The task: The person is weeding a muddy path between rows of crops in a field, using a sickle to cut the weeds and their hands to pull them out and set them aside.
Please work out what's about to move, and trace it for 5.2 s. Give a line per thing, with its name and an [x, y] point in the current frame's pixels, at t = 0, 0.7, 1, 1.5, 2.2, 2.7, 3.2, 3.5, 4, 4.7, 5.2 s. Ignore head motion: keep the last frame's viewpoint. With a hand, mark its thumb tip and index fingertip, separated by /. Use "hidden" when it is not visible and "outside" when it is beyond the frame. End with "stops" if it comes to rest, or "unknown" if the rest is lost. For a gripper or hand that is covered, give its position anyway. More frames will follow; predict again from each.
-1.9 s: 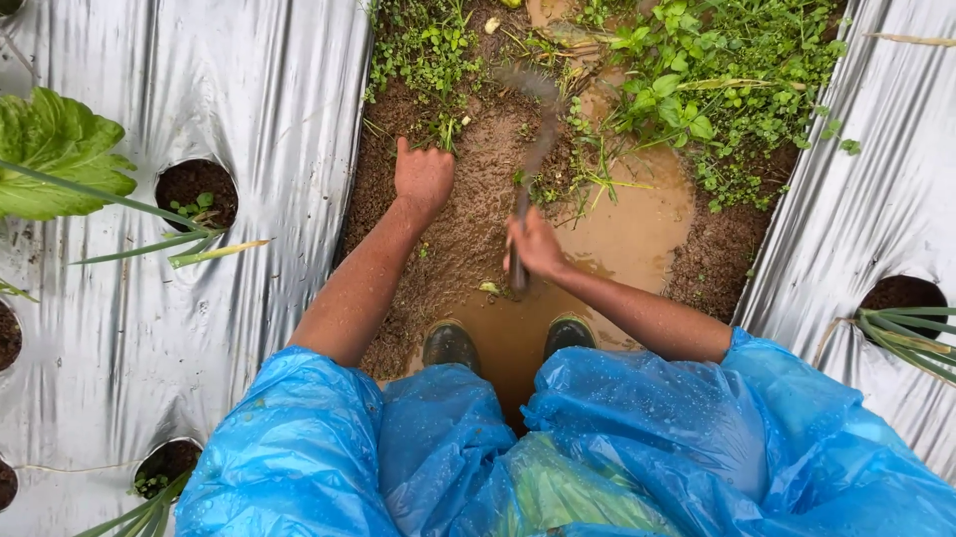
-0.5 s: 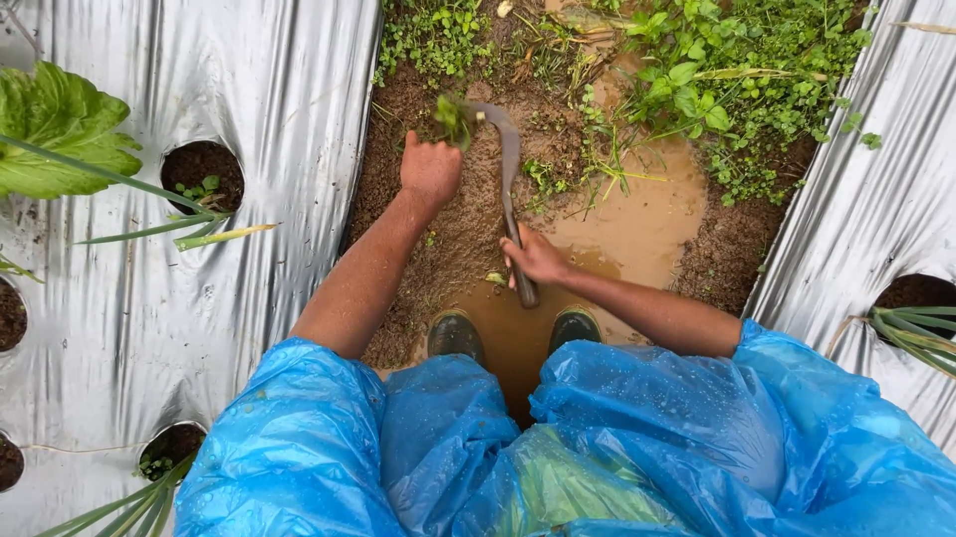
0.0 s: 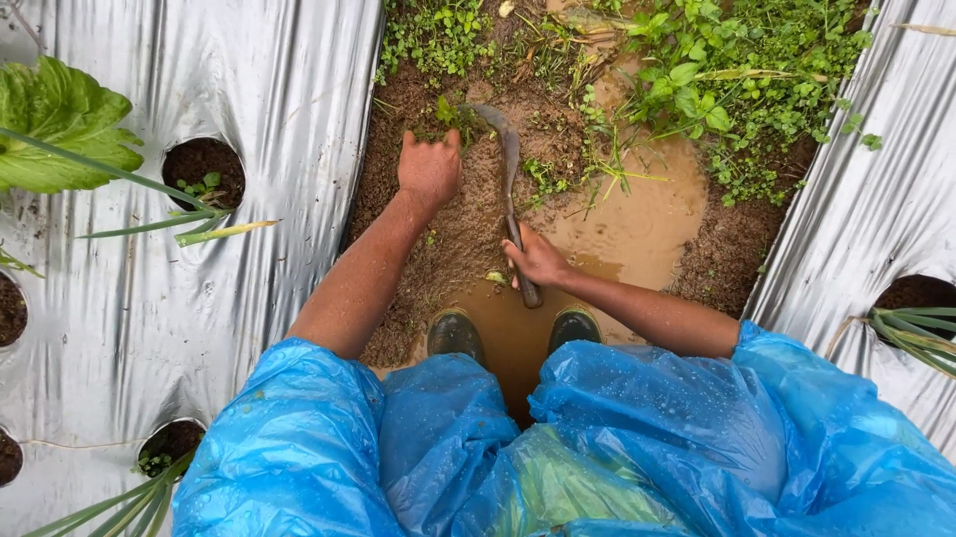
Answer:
sickle with curved blade: [508, 191] [535, 162] [508, 196] [505, 214] [581, 150] [567, 122] [586, 131] [562, 129] [544, 127] [516, 148] [513, 151]
small clump of green weeds: [451, 119] [454, 124] [456, 125] [461, 133] [569, 181] [590, 150] stops
left hand: [454, 166]/[447, 150] [446, 170]/[445, 158] [463, 172]/[449, 154] [455, 170]/[452, 163] [548, 177]/[551, 162] [475, 160]/[475, 121] [506, 184]/[511, 168] [485, 161]/[491, 142] [438, 164]/[428, 97] [438, 163]/[415, 86] [439, 164]/[416, 88]
right hand: [505, 238]/[511, 239] [523, 211]/[526, 211] [505, 245]/[510, 246] [513, 265]/[517, 271] [545, 206]/[541, 210] [542, 174]/[538, 187] [554, 191]/[551, 203] [549, 179]/[557, 170] [525, 177]/[525, 178] [507, 196]/[506, 196] [506, 201]/[506, 201]

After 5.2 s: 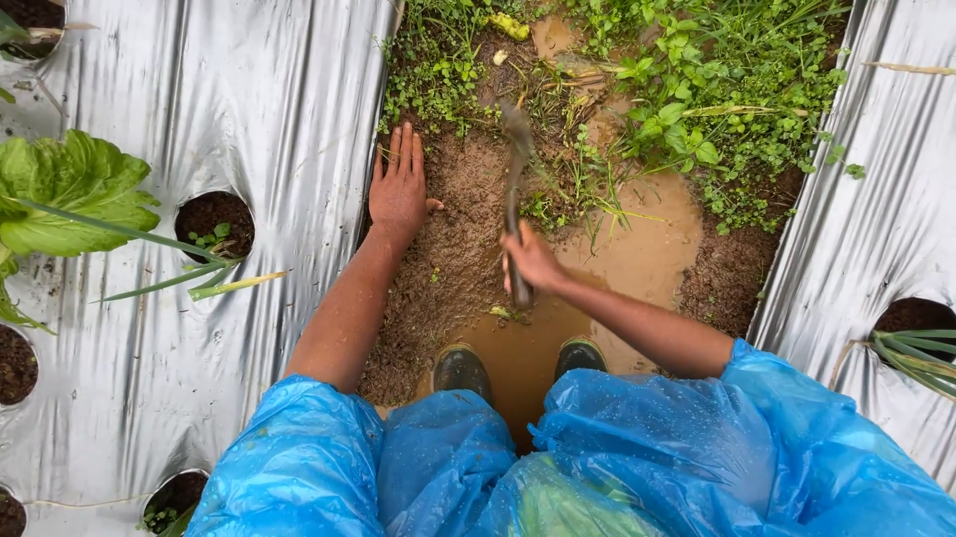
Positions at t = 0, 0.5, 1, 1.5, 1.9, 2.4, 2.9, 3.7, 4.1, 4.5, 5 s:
sickle with curved blade: [512, 191] [558, 167] [532, 196] [526, 220] [506, 171] [511, 172] [508, 173] [492, 177] [493, 201] [495, 221] [489, 204]
right hand: [508, 238]/[507, 238] [529, 222]/[529, 222] [522, 244]/[523, 241] [521, 272]/[521, 268] [494, 223]/[494, 223] [499, 225]/[500, 225] [496, 226]/[496, 224] [480, 228]/[479, 228] [485, 247]/[483, 243] [488, 266]/[487, 266] [485, 252]/[483, 253]

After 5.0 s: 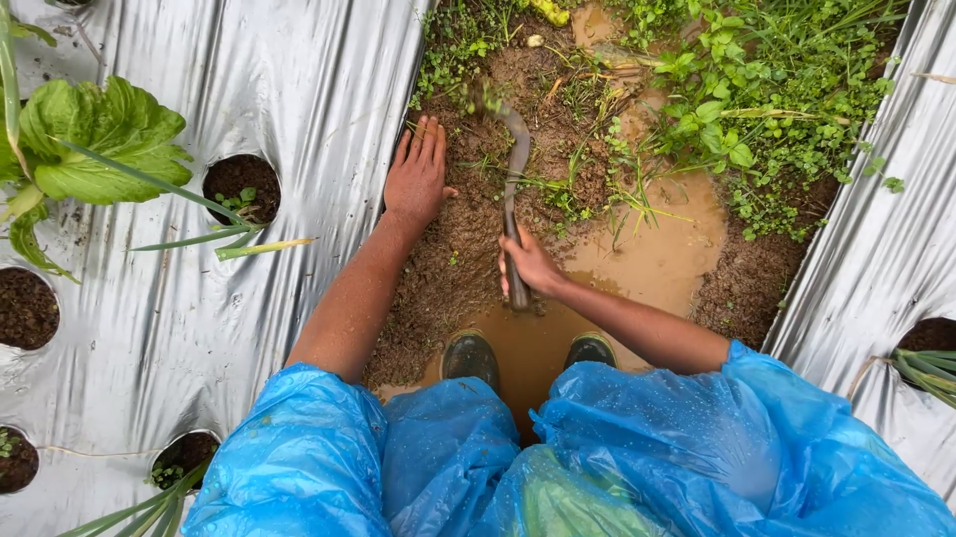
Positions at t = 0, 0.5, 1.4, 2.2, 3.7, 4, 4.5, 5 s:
sickle with curved blade: [511, 191] [532, 209] [561, 211] [654, 174] [682, 135] [648, 212] [681, 150] [658, 231]
left hand: [457, 193]/[442, 129] [466, 185]/[448, 128] [492, 200]/[492, 185] [509, 194]/[510, 161] [517, 204]/[522, 171] [519, 203]/[522, 170] [520, 209]/[518, 176] [561, 205]/[560, 173]
right hand: [504, 239]/[501, 240] [530, 256]/[529, 259] [562, 257]/[567, 264] [630, 221]/[643, 211] [654, 186]/[665, 181] [629, 255]/[634, 254] [653, 203]/[666, 196] [639, 284]/[649, 275]

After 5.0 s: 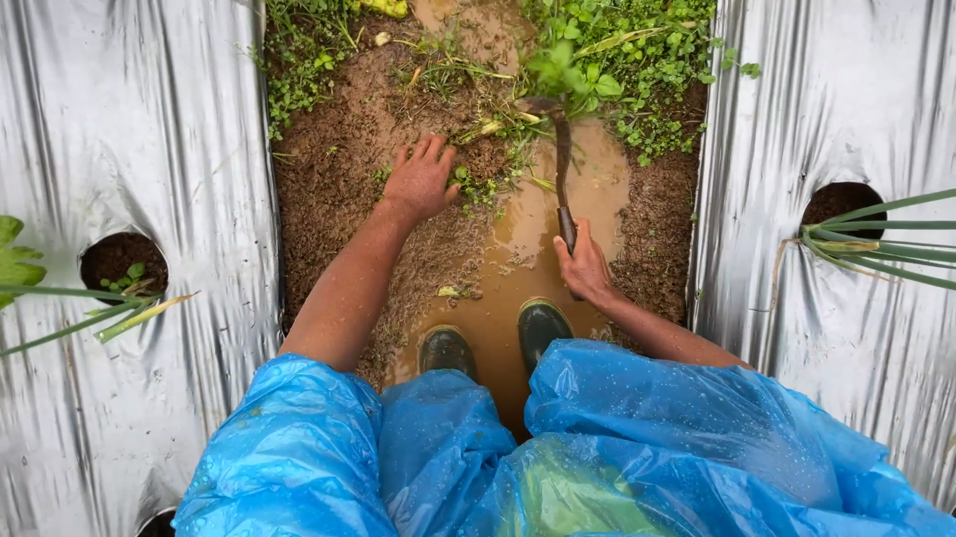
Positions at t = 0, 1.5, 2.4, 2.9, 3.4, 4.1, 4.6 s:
sickle with curved blade: [562, 182] [572, 184] [505, 138] [505, 149] [510, 149] [498, 143] [492, 144]
pile of cut weeds: [475, 185] [500, 166] [459, 190] stops
left hand: [459, 185]/[450, 156] [501, 153]/[494, 137] [445, 179]/[420, 140] [442, 189]/[401, 126] stops
right hand: [559, 238]/[568, 226] [565, 236]/[569, 236] [511, 181]/[512, 180] [510, 193]/[513, 190] [516, 199]/[521, 194] [507, 186]/[510, 185] [504, 187]/[504, 188]

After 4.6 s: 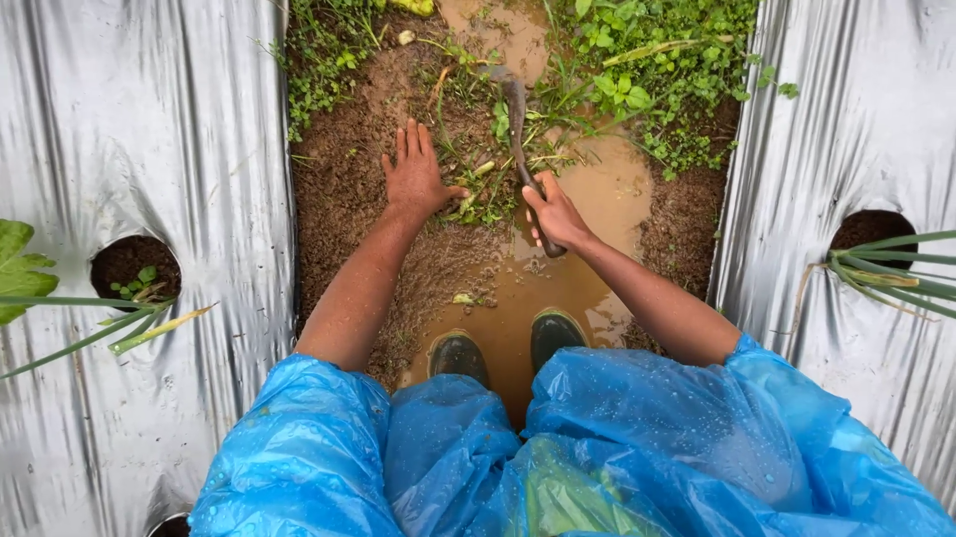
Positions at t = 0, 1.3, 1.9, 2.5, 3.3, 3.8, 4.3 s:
sickle with curved blade: [517, 146] [519, 176] [547, 203] [545, 174] [562, 144] [537, 102] [526, 126]
pile of cut weeds: [481, 194] [481, 194] [495, 180] [493, 178] [473, 192] stops
left hand: [467, 191]/[421, 126] [467, 191]/[422, 120] [489, 191]/[489, 139] [474, 180]/[474, 160] [468, 184]/[426, 122] [464, 191]/[408, 122] [463, 193]/[409, 122]
right hand: [527, 191]/[526, 192] [533, 219]/[533, 213] [562, 256]/[564, 249] [544, 219]/[549, 235] [550, 198]/[551, 205] [531, 153]/[529, 164] [524, 173]/[528, 186]

